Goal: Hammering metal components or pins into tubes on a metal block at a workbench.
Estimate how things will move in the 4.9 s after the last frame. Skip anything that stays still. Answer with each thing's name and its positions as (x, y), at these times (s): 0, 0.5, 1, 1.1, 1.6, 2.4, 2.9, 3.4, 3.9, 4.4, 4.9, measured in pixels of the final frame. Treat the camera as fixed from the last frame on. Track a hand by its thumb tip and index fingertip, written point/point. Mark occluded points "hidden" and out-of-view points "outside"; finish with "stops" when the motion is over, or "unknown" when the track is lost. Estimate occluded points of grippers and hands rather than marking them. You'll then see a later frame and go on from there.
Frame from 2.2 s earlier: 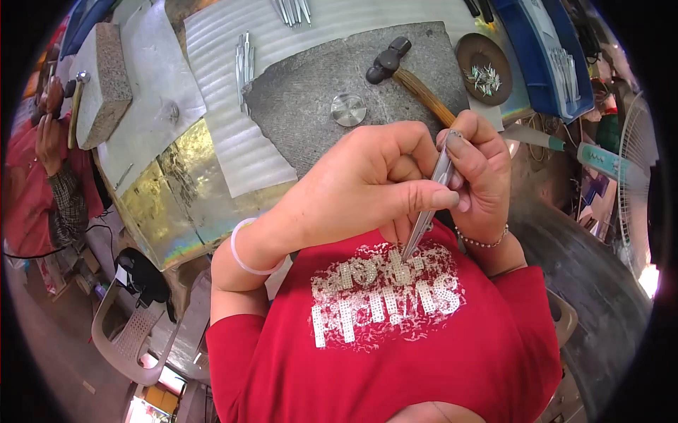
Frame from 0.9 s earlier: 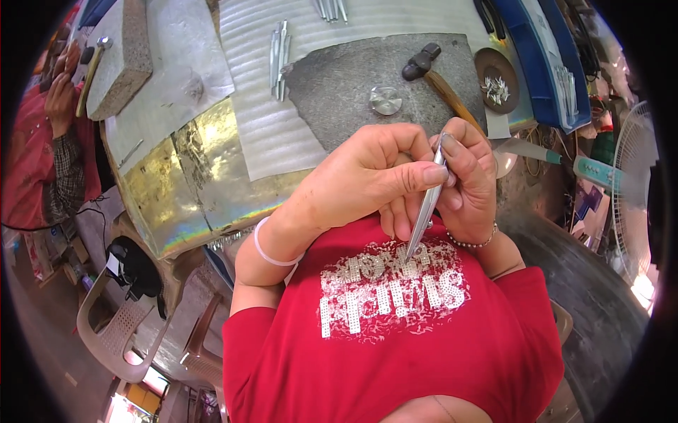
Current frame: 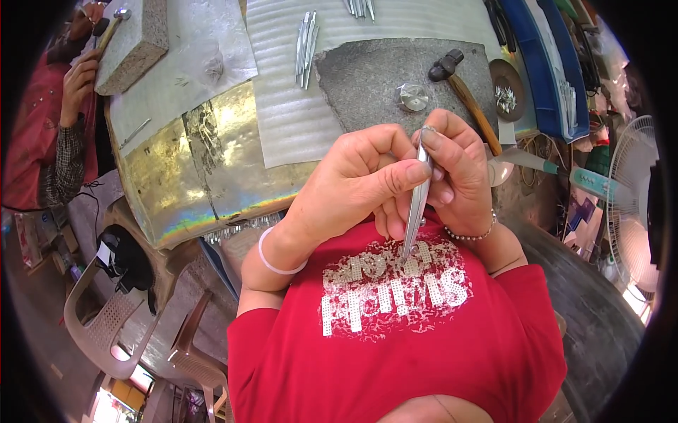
ball-peen hammer with wooden handle: (463, 92) (463, 92) (463, 92) (463, 92) (463, 92) (457, 94) (469, 116) (480, 109) (477, 118) (531, 145) (504, 152)
slim silver metal tube: (413, 199) (410, 185) (418, 175) (419, 170) (359, 126) (368, 86) (372, 98) (401, 116) (415, 116) (428, 117) (416, 114)
slim silver metal tube: (421, 199) (413, 185) (421, 177) (421, 172) (485, 26) (472, 16) stops
left hand: (423, 163)/(414, 175) (412, 179)/(401, 171) (420, 167)/(409, 161) (421, 168)/(409, 158) (378, 137)/(367, 115) (402, 101)/(397, 90) (401, 107)/(400, 100) (403, 116)/(420, 99) (412, 131)/(424, 109) (416, 114)/(424, 105) (404, 120)/(420, 106)
right hand: (431, 134)/(432, 145) (408, 131)/(408, 142) (411, 121)/(419, 130) (417, 120)/(423, 127) outside/(478, 1) (470, 128)/(474, 95) (475, 137)/(477, 110) (480, 129)/(479, 102) (472, 133)/(472, 100) (525, 181)/(538, 122) (518, 185)/(513, 133)

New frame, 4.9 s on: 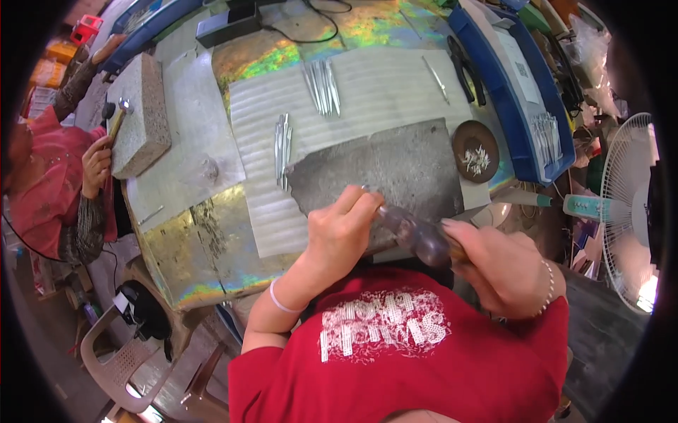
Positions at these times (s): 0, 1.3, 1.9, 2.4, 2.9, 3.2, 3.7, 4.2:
ball-peen hammer with wooden handle: (445, 245) (430, 178) stops
slim silver metal tube: (376, 208) (401, 251) (394, 258) (391, 254) (327, 197) (315, 93) hidden hidden
left hand: (367, 214)/(378, 203) (387, 272)/(388, 256) (394, 267)/(391, 259) (391, 257)/(390, 250) (304, 193)/(319, 184) (319, 69)/(315, 66) (300, 74)/(288, 63) (268, 143)/(264, 126)
right hand: (461, 272)/(448, 232) (415, 235)/(411, 232) (389, 236)/(388, 233) (384, 231)/(382, 227) (380, 225)/(378, 206) (394, 215)/(399, 204) (387, 221)/(393, 212) (379, 230)/(382, 224)

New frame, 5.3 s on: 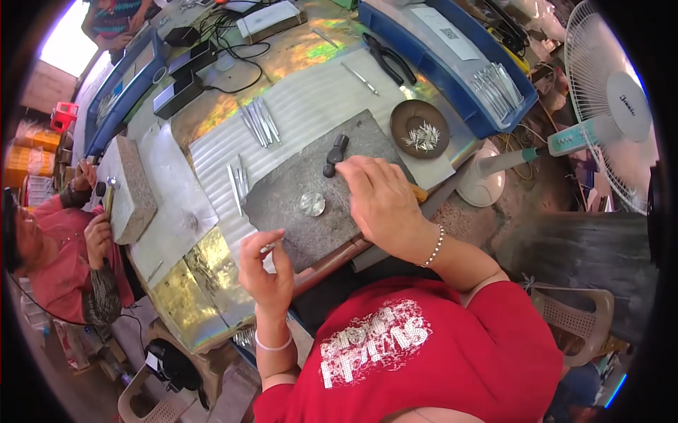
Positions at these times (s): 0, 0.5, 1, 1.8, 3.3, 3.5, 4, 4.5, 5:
ball-peen hammer with wooden handle: (366, 176) (433, 133) (422, 124) (446, 127) (362, 196) (332, 205) (360, 180) (365, 188) (366, 187)
slim silver metal tube: (267, 249) (271, 245) (276, 238) (260, 240) (263, 231) (255, 228) (275, 224) (280, 227) (275, 223)
left hand: (276, 243)/(272, 236) (287, 239)/(277, 232) (293, 232)/(287, 226) (275, 241)/(265, 226) (276, 232)/(283, 227) (277, 227)/(280, 223) (303, 218)/(304, 213) stops
right hand: (357, 195)/(347, 169) (421, 131)/(420, 119) (418, 130)/(424, 124) (426, 138)/(422, 133) (342, 203)/(336, 194) (326, 218)/(315, 188) (362, 196)/(348, 173) (361, 206)/(348, 174) (360, 209)/(348, 175)

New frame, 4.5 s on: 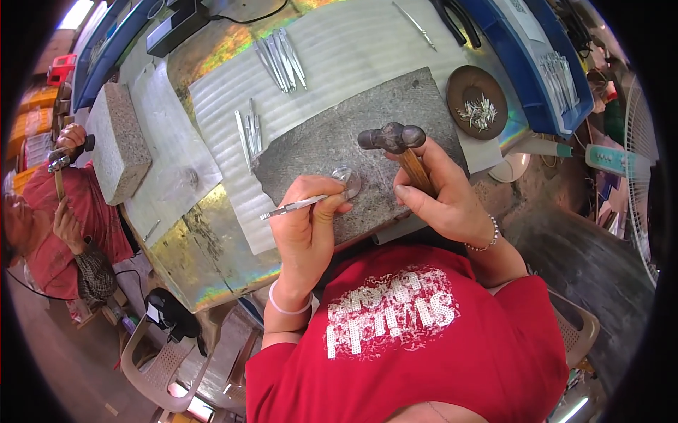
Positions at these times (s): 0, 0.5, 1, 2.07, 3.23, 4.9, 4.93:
ball-peen hammer with wooden handle: (411, 166) (412, 165) (409, 163) (452, 254) (438, 251) (409, 147) (409, 147)
slim silver metal tube: (414, 25) (414, 25) (414, 25) (414, 25) (414, 25) (455, 134) (454, 137)
slim silver metal tube: (302, 204) (297, 199) (348, 226) (367, 203) (360, 198) (336, 235) (341, 231)
left hand: (334, 194)/(338, 189) (334, 192)/(336, 189) (345, 200)/(352, 192) (352, 200)/(356, 193) (353, 197)/(357, 193) (324, 225)/(337, 203) (335, 221)/(347, 200)
right hand: (404, 189)/(394, 146) (402, 192)/(393, 147) (406, 192)/(395, 142) (454, 274)/(437, 237) (488, 292)/(478, 256) (439, 81)/(438, 84) (441, 111)/(440, 111)

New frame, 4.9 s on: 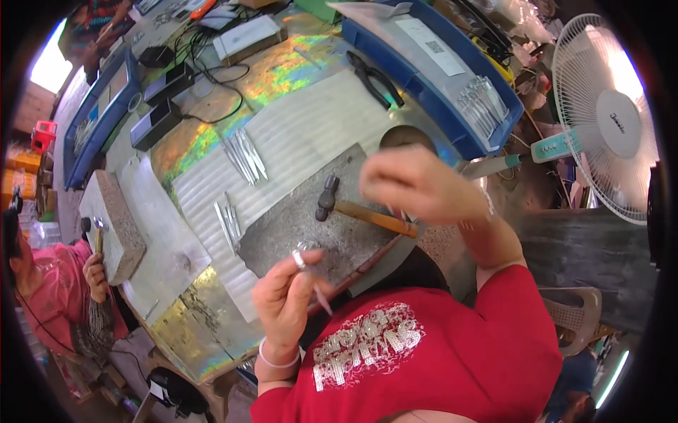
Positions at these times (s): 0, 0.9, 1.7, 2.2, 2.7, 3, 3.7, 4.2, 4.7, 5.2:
slim silver metal tube: (390, 191) (370, 266) (369, 279) (371, 277) (373, 280) (376, 280) (387, 198) (355, 107) (349, 109) (349, 109)
slim silver metal tube: (312, 282) (361, 268) (363, 281) (364, 279) (367, 282) (370, 282) (310, 261) (282, 268) (277, 260) (283, 264)
left hand: (306, 276)/(313, 259) (361, 282)/(355, 273) (368, 273)/(365, 270) (374, 266)/(367, 269) (382, 274)/(365, 279) (384, 273)/(364, 281) (328, 274)/(311, 257) (297, 267)/(289, 265) (307, 257)/(306, 252) (308, 257)/(306, 254)
right hand: (369, 177)/(369, 176) (359, 278)/(360, 265) (358, 239)/(370, 246) (361, 231)/(371, 240) (371, 236)/(378, 243) (374, 237)/(381, 243) (377, 148)/(377, 162) (345, 92)/(350, 88) (383, 224)/(368, 196) (380, 230)/(371, 201)

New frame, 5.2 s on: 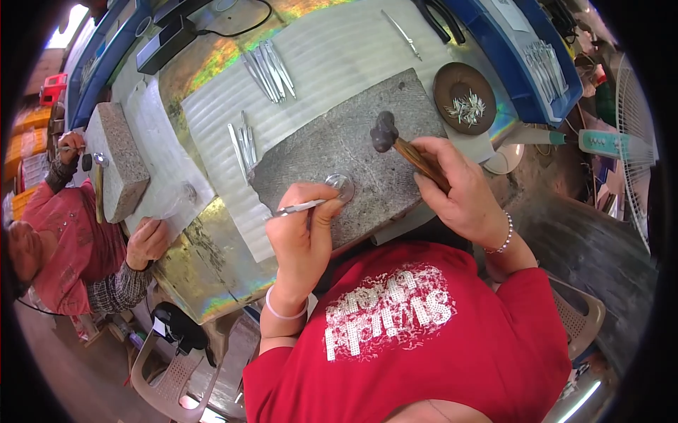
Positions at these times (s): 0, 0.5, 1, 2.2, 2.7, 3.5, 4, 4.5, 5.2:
ball-peen hammer with wooden handle: (413, 157) (386, 259) (419, 256) (440, 202) (399, 145) stops
slim silver metal tube: (302, 206) (356, 214) (360, 205) (300, 213) (290, 214) (375, 217) (370, 250) (369, 256) (367, 257)
left hand: (333, 201)/(331, 197) (356, 214)/(357, 196) (350, 205)/(352, 198) (336, 214)/(341, 210) (313, 224)/(329, 217) (349, 239)/(348, 227) (371, 257)/(372, 244) (370, 260)/(374, 245) (383, 269)/(369, 249)
right hand: (423, 180)/(419, 143) (376, 259)/(363, 240) (442, 272)/(416, 235) (450, 216)/(432, 175) (421, 166)/(406, 134) (385, 204)/(390, 200) (364, 222)/(365, 218) (361, 224)/(358, 225) (360, 230)/(351, 232)

